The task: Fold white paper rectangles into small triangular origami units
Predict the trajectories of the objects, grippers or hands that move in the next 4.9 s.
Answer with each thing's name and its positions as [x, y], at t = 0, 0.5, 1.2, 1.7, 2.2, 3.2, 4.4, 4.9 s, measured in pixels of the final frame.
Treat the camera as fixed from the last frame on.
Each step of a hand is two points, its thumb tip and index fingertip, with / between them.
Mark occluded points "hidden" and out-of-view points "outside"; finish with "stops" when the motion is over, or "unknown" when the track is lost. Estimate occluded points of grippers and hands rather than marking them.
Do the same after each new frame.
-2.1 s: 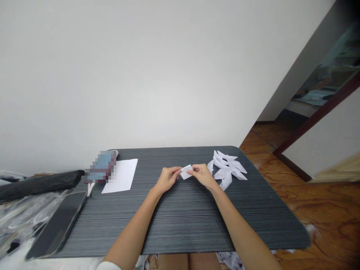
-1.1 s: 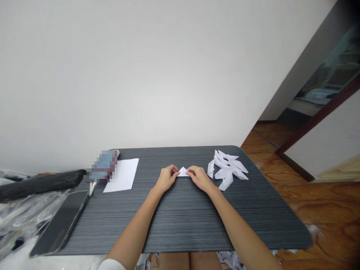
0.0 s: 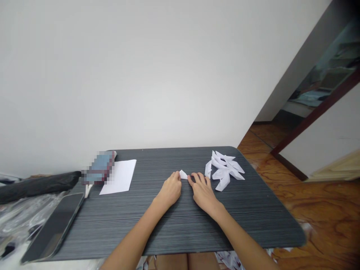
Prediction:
small folded white paper boat: [183, 175] [185, 175] [182, 167] [181, 169] [182, 168] [181, 168] [182, 176] [181, 176]
left hand: [179, 183]/[182, 182] [183, 177]/[183, 174] [182, 170]/[183, 170] [181, 170]/[183, 166] [178, 166]/[182, 164] [180, 165]/[185, 172] [180, 168]/[181, 169] [180, 168]/[181, 171]
right hand: [196, 188]/[187, 177] [195, 176]/[188, 174] [181, 167]/[179, 173] [183, 170]/[179, 172] [184, 165]/[181, 163] [185, 169]/[178, 166] [183, 170]/[181, 172] [182, 170]/[181, 173]

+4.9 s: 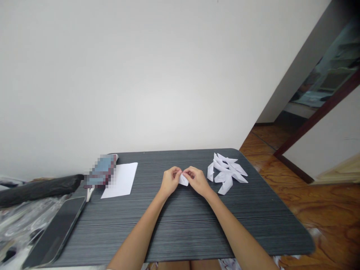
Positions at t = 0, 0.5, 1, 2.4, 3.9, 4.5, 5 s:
small folded white paper boat: [183, 179] [185, 175] [185, 176] [185, 174] [185, 173] stops
left hand: [182, 172]/[183, 174] [184, 170]/[185, 172] [192, 182]/[191, 183] [183, 173]/[187, 171] [181, 177]/[187, 173] [182, 175]/[182, 173] [181, 174]/[179, 171]
right hand: [184, 173]/[183, 176] [187, 170]/[186, 172] [187, 170]/[185, 175] [185, 174]/[180, 174] [191, 178]/[187, 174] [189, 174]/[191, 175] [190, 174]/[193, 176]

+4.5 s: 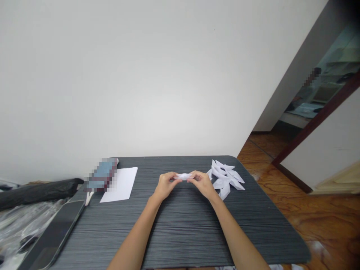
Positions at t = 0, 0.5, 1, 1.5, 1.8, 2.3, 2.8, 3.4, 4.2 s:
small folded white paper boat: [184, 176] [184, 176] [184, 175] [181, 177] [181, 179] [180, 179] [185, 196] [209, 197] [211, 198]
left hand: [182, 180]/[181, 178] [180, 179]/[179, 176] [181, 177]/[181, 177] [183, 179]/[182, 187] [178, 175]/[184, 187] [174, 175]/[176, 188] [175, 192]/[181, 191] [125, 207]/[129, 192] [125, 202]/[131, 197]
right hand: [188, 179]/[190, 181] [189, 179]/[192, 182] [188, 177]/[187, 178] [184, 180]/[183, 181] [189, 175]/[184, 185] [190, 180]/[183, 176] [193, 196]/[186, 195] [214, 190]/[214, 184] [210, 204]/[204, 197]

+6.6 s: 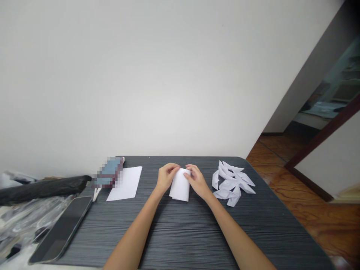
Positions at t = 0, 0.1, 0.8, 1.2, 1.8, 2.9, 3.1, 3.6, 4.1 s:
white rectangular paper sheet: [181, 184] [181, 183] [183, 182] [184, 184] [184, 183] [188, 182] [186, 182] [185, 180] [184, 178]
left hand: [179, 168]/[181, 168] [178, 167]/[180, 165] [181, 169]/[184, 169] [182, 171]/[184, 173] [180, 170]/[182, 175] [181, 170]/[181, 176] [180, 170]/[181, 176] [178, 168]/[178, 176] [176, 167]/[177, 175]
right hand: [185, 174]/[185, 172] [186, 173]/[187, 172] [191, 171]/[189, 172] [190, 172]/[188, 173] [192, 170]/[190, 170] [194, 170]/[194, 166] [194, 169]/[196, 168] [186, 183]/[186, 164] [180, 199]/[180, 168]

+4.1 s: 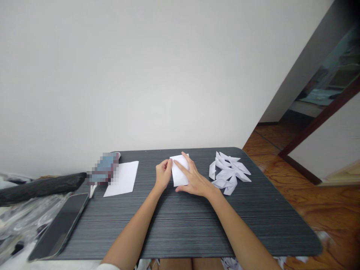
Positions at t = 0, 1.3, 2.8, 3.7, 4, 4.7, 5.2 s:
white rectangular paper sheet: [180, 170] [182, 173] [184, 175] [190, 169] [191, 169] [191, 169] [192, 179]
left hand: [172, 160]/[173, 168] [175, 163]/[173, 172] [156, 154]/[158, 155] [181, 162]/[185, 167] [182, 163]/[186, 168] [186, 167]/[188, 170] [188, 176]/[189, 183]
right hand: [177, 191]/[176, 161] [186, 167]/[184, 168] [194, 169]/[192, 175] [190, 169]/[185, 165] [192, 169]/[187, 164] [195, 168]/[187, 166] [189, 171]/[185, 169]

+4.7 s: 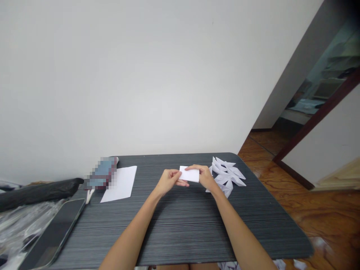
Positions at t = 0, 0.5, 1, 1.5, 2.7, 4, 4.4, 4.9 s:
white rectangular paper sheet: [189, 174] [190, 184] [187, 192] [186, 187] [187, 172] stops
left hand: [184, 172]/[187, 175] [187, 181]/[187, 188] [183, 185]/[180, 195] [183, 182]/[180, 191] [182, 175]/[184, 167] [181, 171]/[182, 170] [182, 173]/[184, 173] [182, 171]/[184, 174]
right hand: [193, 173]/[186, 171] [188, 176]/[183, 174] [185, 182]/[184, 181] [184, 175]/[182, 180] [191, 165]/[191, 173] [191, 168]/[194, 169] [190, 170]/[195, 171] [188, 172]/[192, 158]

